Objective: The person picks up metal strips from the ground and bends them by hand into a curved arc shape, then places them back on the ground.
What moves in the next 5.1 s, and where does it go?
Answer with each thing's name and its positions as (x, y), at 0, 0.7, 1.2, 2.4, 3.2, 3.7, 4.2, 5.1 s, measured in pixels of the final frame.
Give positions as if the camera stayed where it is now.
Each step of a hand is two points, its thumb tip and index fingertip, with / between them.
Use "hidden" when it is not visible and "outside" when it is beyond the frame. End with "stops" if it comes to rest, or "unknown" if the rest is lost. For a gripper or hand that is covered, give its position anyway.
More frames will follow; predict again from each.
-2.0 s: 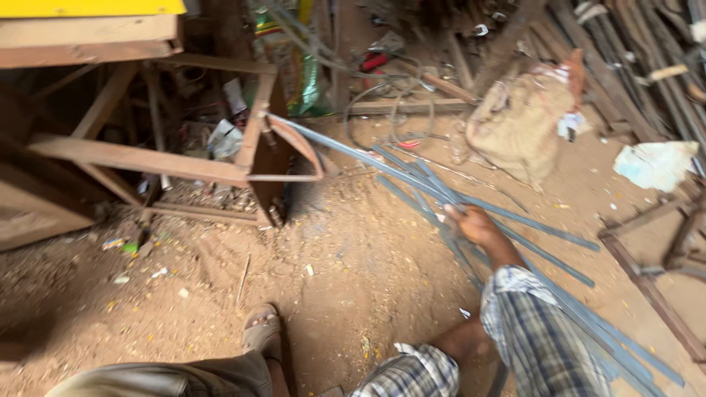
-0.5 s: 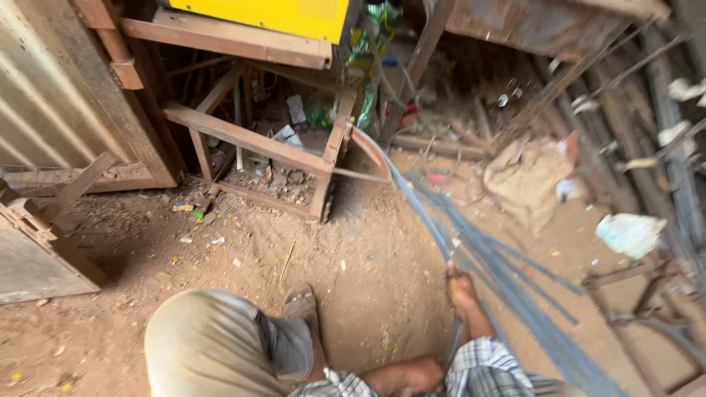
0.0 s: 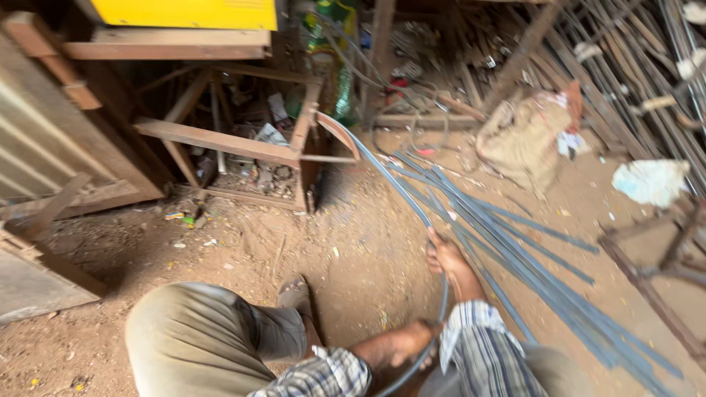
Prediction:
long blue-grey flat metal strip: (438, 245) (430, 254) (394, 257) (437, 220) (434, 204) (428, 203) (413, 216) (403, 220)
left hand: (452, 319)/(451, 341) (441, 288)/(434, 303) (391, 318)/(390, 318) (459, 250)/(467, 268) (452, 228)/(466, 248) (445, 226)/(468, 247) (416, 254)/(431, 281) (413, 270)/(412, 297)
right hand: (426, 221)/(424, 240) (420, 225)/(415, 243) (396, 234)/(388, 253) (435, 209)/(424, 219) (430, 194)/(421, 215) (431, 190)/(429, 218) (424, 212)/(416, 240) (412, 224)/(392, 239)

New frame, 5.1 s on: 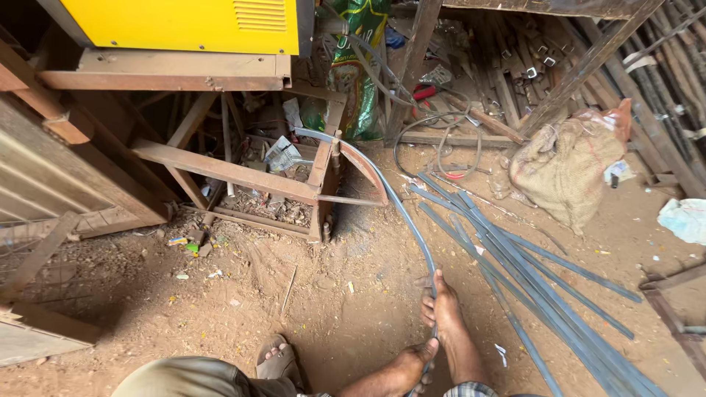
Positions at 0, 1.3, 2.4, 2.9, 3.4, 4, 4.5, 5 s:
long blue-grey flat metal strip: (431, 268) (440, 247) (435, 236) (420, 235) (409, 226) (405, 206) (406, 201) (416, 203)
left hand: (442, 334)/(439, 363) (461, 313)/(465, 337) (451, 287)/(461, 318) (422, 306)/(418, 336) (414, 294)/(416, 323) (424, 262)/(434, 288) (427, 267)/(439, 291) (448, 270)/(448, 297)
right hand: (441, 272)/(417, 286) (449, 244)/(428, 259) (453, 241)/(445, 267) (433, 254)/(422, 274) (421, 246)/(401, 258) (419, 218)/(400, 234) (421, 211)/(402, 223) (429, 206)/(423, 231)

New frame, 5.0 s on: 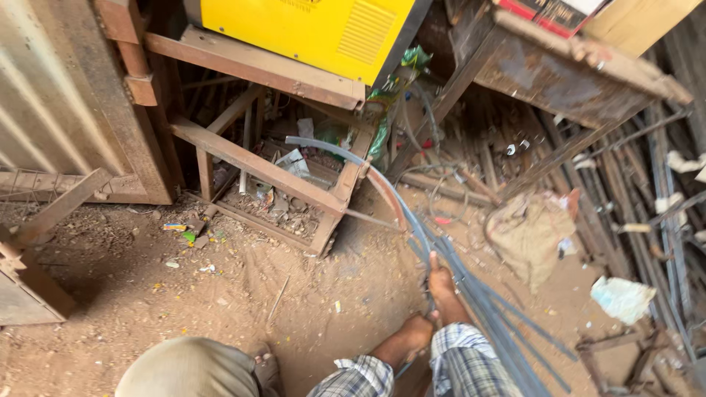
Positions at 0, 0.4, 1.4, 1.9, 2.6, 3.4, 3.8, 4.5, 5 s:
long blue-grey flat metal strip: (420, 237) (422, 245) (425, 266) (421, 260) (401, 234) (404, 233) (407, 241) (426, 250) (401, 246)
left hand: (447, 300)/(440, 326) (443, 309)/(443, 330) (430, 338)/(427, 369) (404, 353)/(393, 379) (402, 315)/(402, 340) (401, 330)/(392, 355) (389, 374)/(375, 348) (379, 383)/(381, 368) (352, 376)/(352, 356)
right hand: (430, 242)/(417, 265) (433, 253)/(415, 271) (424, 285)/(420, 298) (415, 296)/(412, 310) (412, 265)/(405, 261) (410, 256)/(396, 260) (404, 256)/(394, 268) (419, 278)/(414, 290) (399, 268)/(397, 280)

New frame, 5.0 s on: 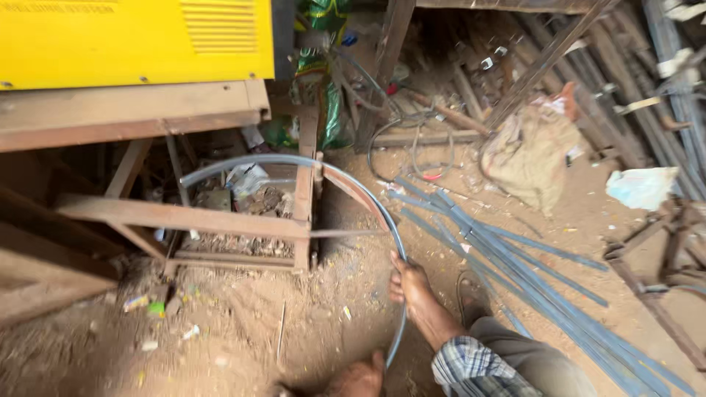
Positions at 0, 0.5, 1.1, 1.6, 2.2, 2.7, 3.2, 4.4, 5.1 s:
long blue-grey flat metal strip: (390, 225) (381, 220) (385, 215) (388, 217) (382, 226) (389, 240) (390, 244) (406, 259) (409, 258)
left hand: (381, 379)/(375, 354) (385, 359)/(369, 356) (386, 372)/(368, 367) (395, 369)/(370, 363) (374, 357)/(359, 357) (377, 362)/(365, 360) (355, 388)/(351, 373) (368, 395)/(372, 365) (399, 349)/(388, 363)
right hand: (395, 252)/(397, 265) (391, 241)/(382, 255) (402, 249)/(390, 264) (423, 241)/(403, 251) (394, 260)/(380, 267) (393, 255)/(383, 264) (391, 280)/(383, 284) (400, 280)/(398, 302) (405, 267)/(402, 277)

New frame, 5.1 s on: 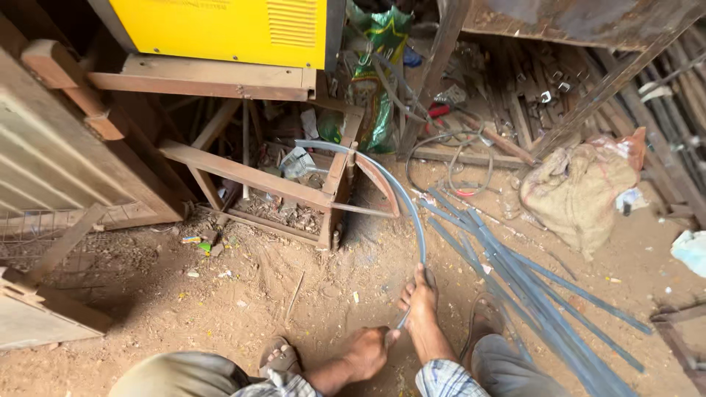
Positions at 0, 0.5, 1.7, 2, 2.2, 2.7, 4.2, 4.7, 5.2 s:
long blue-grey flat metal strip: (422, 256) (411, 274) (414, 283) (398, 303) (397, 303) (389, 312) (379, 319) stops
left hand: (394, 332)/(382, 345) (365, 352)/(346, 354) (357, 359)/(348, 352) (326, 368)/(318, 357) (319, 370)/(302, 362) (280, 358)/(276, 348) (273, 360)/(270, 347) (298, 369)/(282, 359) (318, 369)/(300, 359)
right hand: (418, 265)/(414, 274) (399, 279)/(392, 285) (409, 267)/(402, 278) (395, 292)/(385, 301) (397, 283)/(389, 297) (393, 285)/(378, 294) (395, 284)/(377, 294) (402, 271)/(392, 280) (411, 272)/(388, 273)

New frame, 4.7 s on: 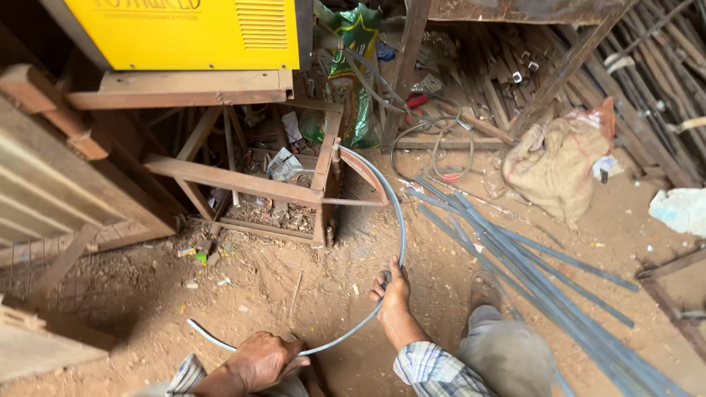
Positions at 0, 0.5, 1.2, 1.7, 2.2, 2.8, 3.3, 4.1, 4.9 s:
long blue-grey flat metal strip: (379, 305) (381, 305) (390, 292) (394, 288) (410, 272) (406, 248) (402, 270) (407, 271) (393, 244)
left hand: (307, 363)/(290, 356) (326, 361)/(308, 353) (338, 356)/(321, 353) (343, 348)/(324, 347) (354, 335)/(337, 340) (362, 336)/(343, 347) (346, 363)/(328, 361) (350, 374)/(332, 366) (359, 332)/(342, 339)
right hand: (396, 258)/(388, 267) (405, 257)/(383, 261) (407, 244)/(385, 252) (422, 253)/(401, 258) (414, 258)/(408, 258) (406, 253)/(410, 248) (374, 337)/(391, 317) (379, 345)/(391, 327) (385, 303)/(382, 284)

